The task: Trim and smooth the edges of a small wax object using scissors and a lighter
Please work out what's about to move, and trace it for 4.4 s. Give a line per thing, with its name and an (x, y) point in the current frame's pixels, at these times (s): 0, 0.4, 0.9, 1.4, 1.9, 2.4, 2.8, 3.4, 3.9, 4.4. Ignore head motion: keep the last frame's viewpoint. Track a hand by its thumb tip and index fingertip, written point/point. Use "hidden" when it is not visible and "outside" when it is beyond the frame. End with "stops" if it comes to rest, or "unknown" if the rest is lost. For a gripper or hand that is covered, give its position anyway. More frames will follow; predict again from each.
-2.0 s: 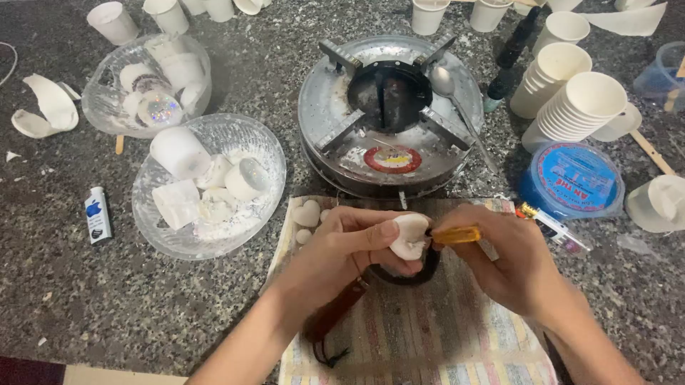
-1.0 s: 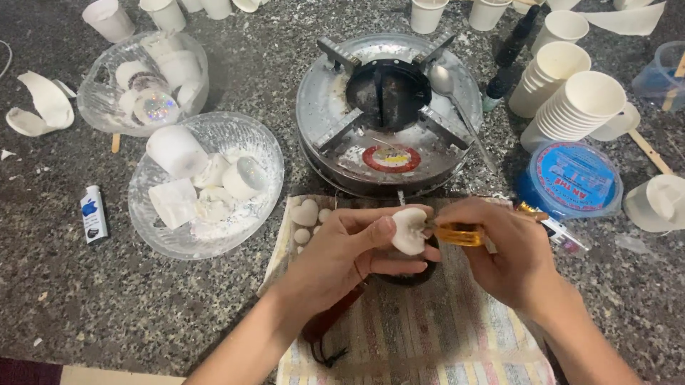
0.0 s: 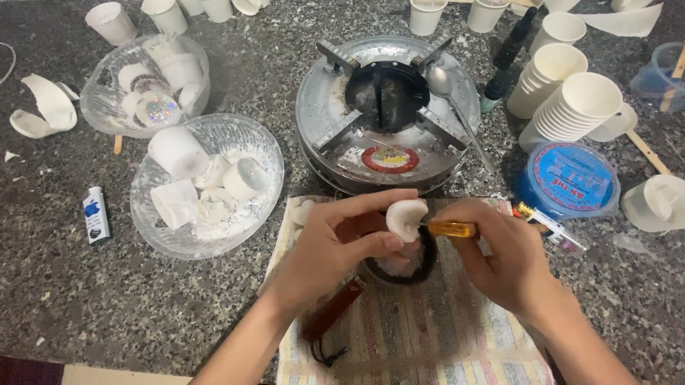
left hand: (403, 240)/(415, 197) (412, 255)/(419, 206) (413, 252)/(417, 201) (412, 248)/(411, 197) (409, 247)/(410, 201) (406, 245)/(410, 201) (412, 253)/(415, 204) (412, 247)/(413, 200) (411, 253)/(419, 205) (412, 244)/(413, 201)
right hand: (459, 225)/(441, 222) (453, 229)/(440, 221) (446, 232)/(438, 227) (463, 227)/(443, 218) (438, 237)/(435, 227) (433, 237)/(434, 239) (473, 225)/(450, 219) (444, 235)/(441, 217) (442, 240)/(437, 237) (446, 232)/(441, 220)

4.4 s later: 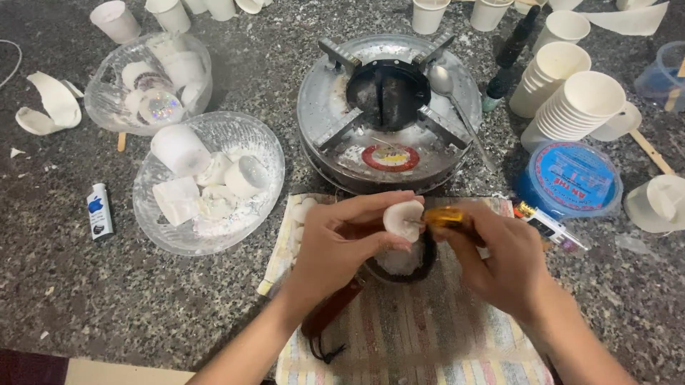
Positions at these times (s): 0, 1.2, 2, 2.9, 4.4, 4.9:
left hand: (411, 242)/(412, 199) (409, 243)/(404, 193) (401, 225)/(399, 212) (407, 233)/(400, 212) (407, 243)/(397, 197) (409, 245)/(399, 198)
right hand: (445, 230)/(441, 218) (437, 232)/(435, 221) (428, 237)/(428, 228) (430, 232)/(429, 233) (433, 235)/(436, 228) (469, 228)/(449, 217)

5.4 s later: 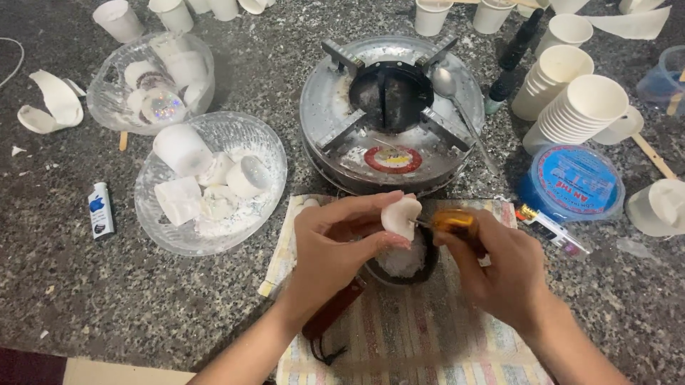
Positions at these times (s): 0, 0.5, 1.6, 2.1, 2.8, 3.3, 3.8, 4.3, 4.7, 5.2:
white crescent-shaped wax piece: (399, 217) (402, 217) (422, 221) (414, 221) (408, 217) (404, 211) (405, 213) (410, 215) stops
orange-handled scissors: (454, 225) (455, 222) (473, 211) (463, 213) (458, 216) (454, 224) (458, 217) (472, 215) (459, 216) (460, 223)
left hand: (410, 243)/(400, 199) (408, 237)/(408, 199) (422, 253)/(416, 201) (424, 251)/(421, 197) (416, 242)/(418, 196) (411, 234)/(411, 188) (415, 236)/(416, 192) stops
right hand: (448, 238)/(446, 227) (443, 237)/(440, 232) (456, 230)/(455, 219) (443, 233)/(446, 219) (447, 231)/(442, 220) (453, 227)/(446, 214) (442, 234)/(443, 227) (456, 228)/(458, 216) (447, 231)/(440, 224) (466, 218)/(450, 211)

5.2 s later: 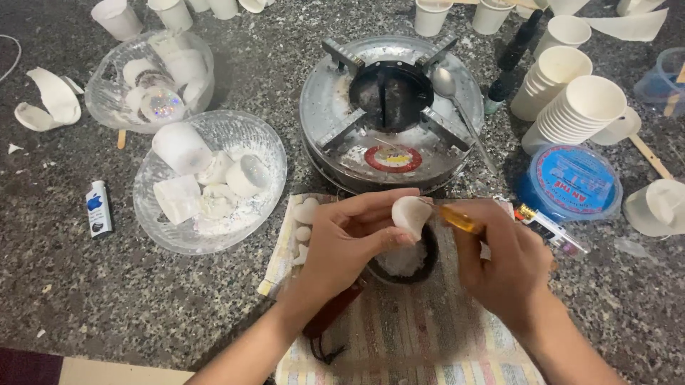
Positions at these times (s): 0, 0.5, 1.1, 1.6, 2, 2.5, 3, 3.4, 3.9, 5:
white crescent-shaped wax piece: (411, 215) (412, 216) (411, 214) (409, 215) (406, 216) (402, 220) (391, 209) (386, 212) (394, 203) (413, 220)
orange-handled scissors: (459, 221) (453, 223) (451, 218) (458, 214) (461, 214) (466, 216) (484, 206) (487, 205) (470, 206) (476, 217)
left hand: (415, 239)/(416, 194) (418, 239)/(422, 196) (416, 236)/(420, 195) (415, 238)/(418, 196) (414, 247)/(410, 200) (413, 250)/(401, 195) (401, 231)/(390, 188) (398, 232)/(389, 194) (404, 227)/(394, 189) (421, 251)/(415, 194)
right hand: (465, 216)/(450, 210) (453, 229)/(444, 218) (445, 230)/(450, 209) (441, 233)/(440, 226) (445, 227)/(446, 218) (451, 229)/(447, 224) (458, 224)/(467, 217) (462, 222)/(469, 209) (450, 227)/(446, 218) (441, 233)/(440, 222)

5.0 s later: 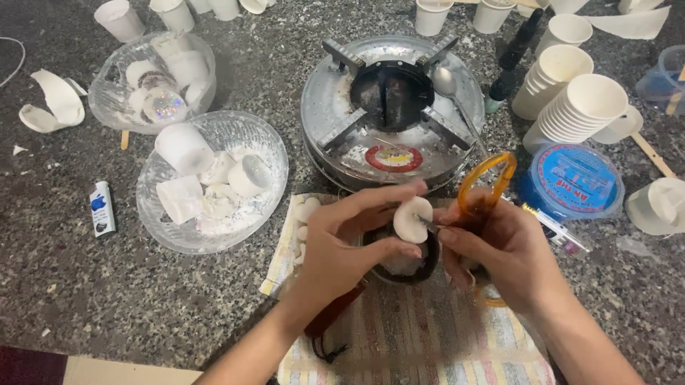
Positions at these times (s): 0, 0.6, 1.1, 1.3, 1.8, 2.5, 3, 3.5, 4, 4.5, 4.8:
white crescent-shaped wax piece: (412, 219) (403, 231) (393, 223) (391, 219) (404, 225) (400, 220) (399, 219) (398, 224) (398, 227) (398, 218) (398, 218)
orange-handled scissors: (476, 216) (478, 228) (487, 208) (482, 219) (460, 230) (453, 221) (453, 221) (453, 220) (452, 219) (455, 214) (450, 220)
left hand: (420, 250)/(414, 193) (425, 252)/(408, 203) (414, 232)/(397, 198) (412, 249)/(401, 191) (419, 253)/(421, 203) (413, 240)/(419, 197) (418, 240)/(416, 198) (407, 235)/(408, 202) (410, 233)/(407, 208) (404, 224)/(408, 196) (404, 225)/(407, 194)
right hand: (441, 232)/(440, 221) (448, 232)/(440, 221) (451, 223)/(443, 221) (452, 229)/(442, 229) (459, 232)/(448, 227) (441, 238)/(435, 235) (450, 235)/(451, 219) (444, 239)/(440, 244) (439, 241)/(436, 249) (443, 230)/(440, 230) (437, 236)/(436, 237)

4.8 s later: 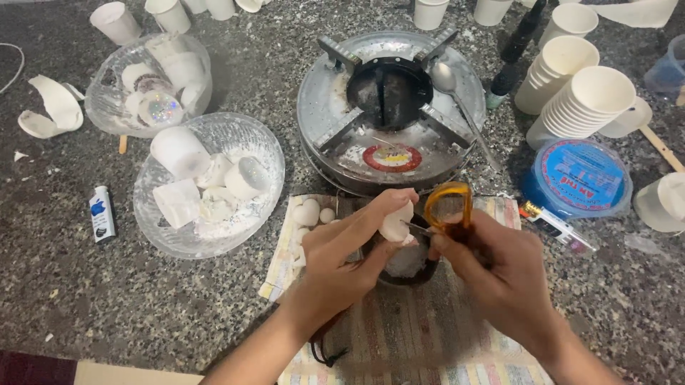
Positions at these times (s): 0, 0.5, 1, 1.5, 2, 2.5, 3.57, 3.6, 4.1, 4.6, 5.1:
left hand: (402, 230)/(404, 198) (414, 244)/(411, 201) (410, 238)/(409, 203) (410, 233)/(409, 196) (415, 247)/(415, 193) (401, 234)/(410, 194) (416, 239)/(407, 198) stops
right hand: (437, 239)/(437, 240) (443, 244)/(432, 238) (440, 247)/(435, 249) (436, 243)/(434, 249) (441, 231)/(442, 236) (444, 234)/(447, 241) (443, 231)/(467, 249) (443, 230)/(472, 251) (440, 234)/(440, 243) (439, 236)/(440, 249) (437, 237)/(437, 250)

